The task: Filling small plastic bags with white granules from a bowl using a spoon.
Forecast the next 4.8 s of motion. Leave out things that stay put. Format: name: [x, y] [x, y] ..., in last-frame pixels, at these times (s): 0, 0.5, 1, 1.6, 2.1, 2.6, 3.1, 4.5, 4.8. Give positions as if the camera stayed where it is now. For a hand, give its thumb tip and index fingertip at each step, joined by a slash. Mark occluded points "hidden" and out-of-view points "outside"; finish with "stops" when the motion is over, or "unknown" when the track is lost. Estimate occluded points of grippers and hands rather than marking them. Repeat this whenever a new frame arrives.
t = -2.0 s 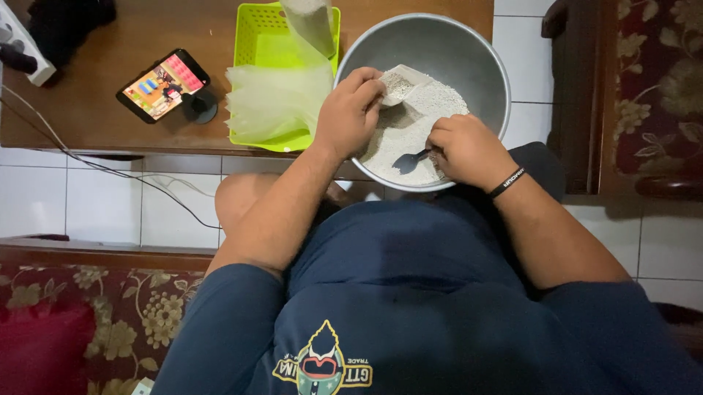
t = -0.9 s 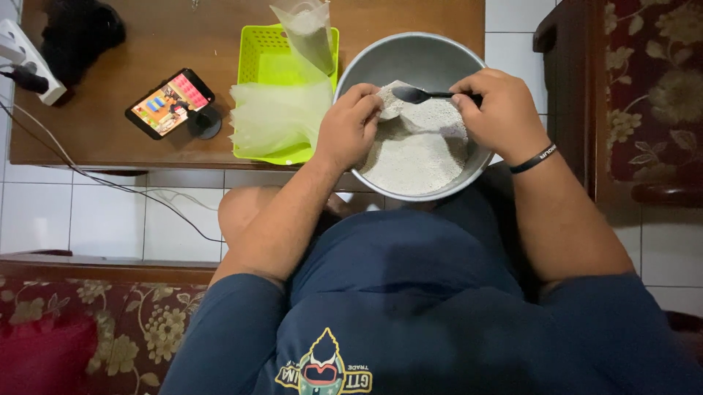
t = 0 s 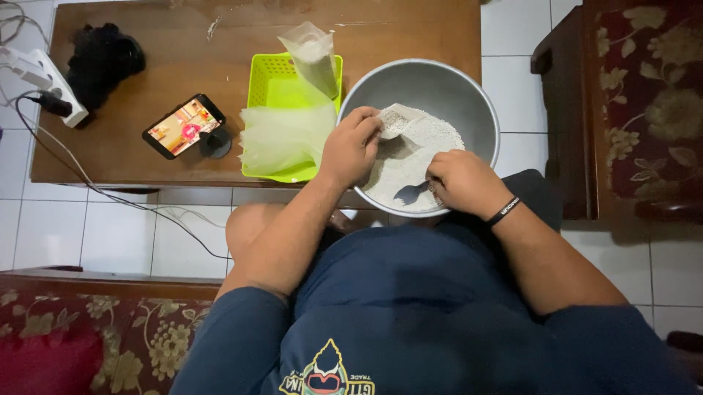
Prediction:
black plastic spoon: [421, 189] [430, 147] [427, 117] [415, 178] [413, 188] [429, 133] [431, 142] [429, 122] [432, 147]
right hand: [437, 182]/[434, 181] [456, 149]/[452, 140] [452, 118]/[451, 112] [433, 175]/[432, 171] [430, 183]/[429, 178] [453, 135]/[452, 125] [458, 141]/[454, 137] [454, 124]/[451, 116] [452, 147]/[451, 140]

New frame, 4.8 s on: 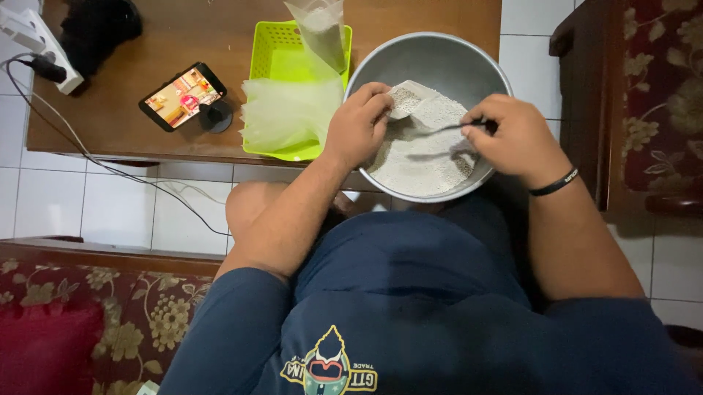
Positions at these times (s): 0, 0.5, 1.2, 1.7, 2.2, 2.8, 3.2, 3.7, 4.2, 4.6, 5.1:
black plastic spoon: [445, 128] [425, 165] [440, 143] [446, 105] [426, 160] [436, 147] [443, 100] [427, 162] [418, 172] [433, 151] [446, 99]
right hand: [467, 130]/[466, 121] [443, 166]/[441, 158] [465, 144]/[463, 135] [471, 109]/[471, 102] [441, 158]/[442, 157] [457, 145]/[456, 141] [471, 103]/[467, 100] [445, 156]/[445, 151] [434, 167]/[434, 166] [452, 153]/[451, 144] [469, 104]/[467, 100]

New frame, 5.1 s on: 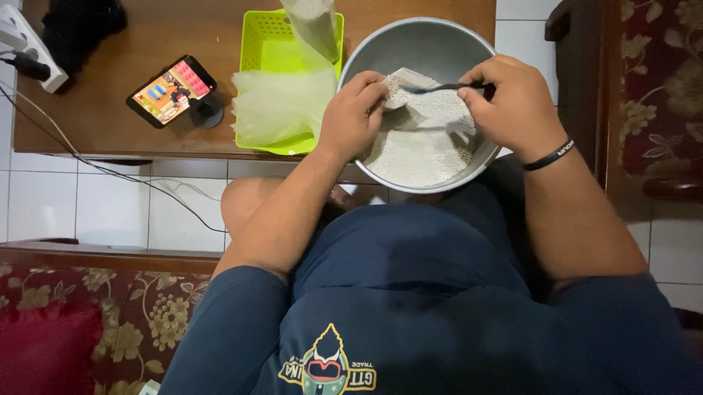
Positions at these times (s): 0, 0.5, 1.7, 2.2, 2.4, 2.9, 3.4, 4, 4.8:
black plastic spoon: [442, 87] [430, 144] [446, 100] [443, 111] [445, 142] [434, 159] [440, 133] [443, 90] [409, 148]
right hand: [465, 91]/[463, 87] [451, 140]/[448, 136] [466, 104]/[464, 96] [470, 112]/[467, 103] [463, 140]/[466, 133] [451, 155]/[447, 153] [461, 132]/[462, 124] [474, 93]/[470, 86] [430, 144]/[431, 143]

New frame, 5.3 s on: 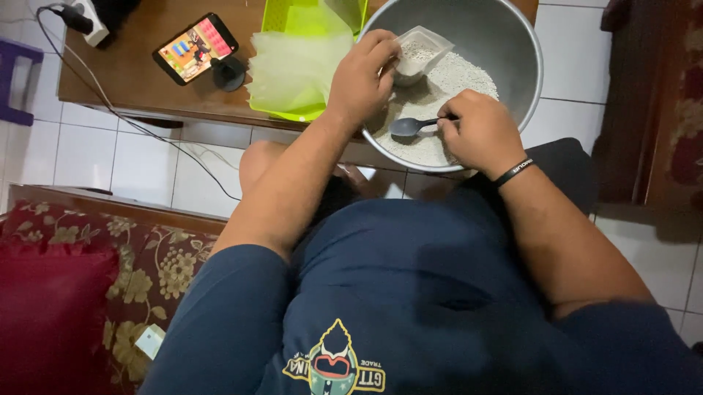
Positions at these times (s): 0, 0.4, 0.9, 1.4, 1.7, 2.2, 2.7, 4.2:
black plastic spoon: [421, 124] [423, 124] [423, 128] [423, 128] [422, 132] [447, 109] [454, 46] [432, 131]
right hand: [443, 121]/[444, 121] [449, 125]/[445, 120] [448, 128]/[443, 122] [448, 126]/[442, 123] [444, 128]/[441, 126] [470, 111]/[469, 101] [481, 48]/[481, 39] [460, 128]/[450, 127]

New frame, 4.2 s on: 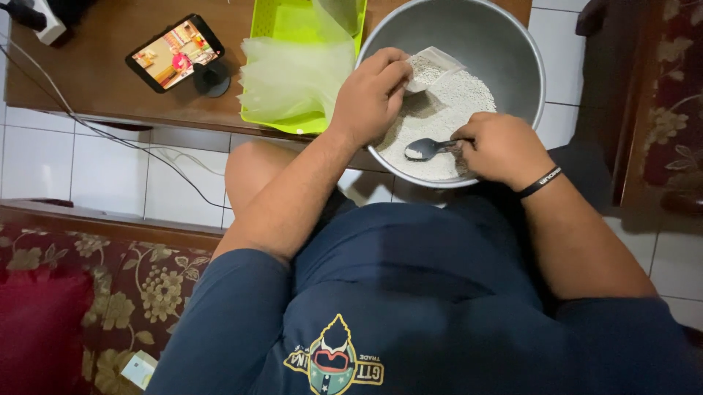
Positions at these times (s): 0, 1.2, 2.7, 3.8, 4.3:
black plastic spoon: [437, 146] [454, 126] [463, 74] [435, 155] [467, 111]
right hand: [468, 144]/[454, 141] [477, 128]/[472, 117] [495, 77]/[490, 67] [455, 153]/[450, 150] [495, 115]/[489, 100]

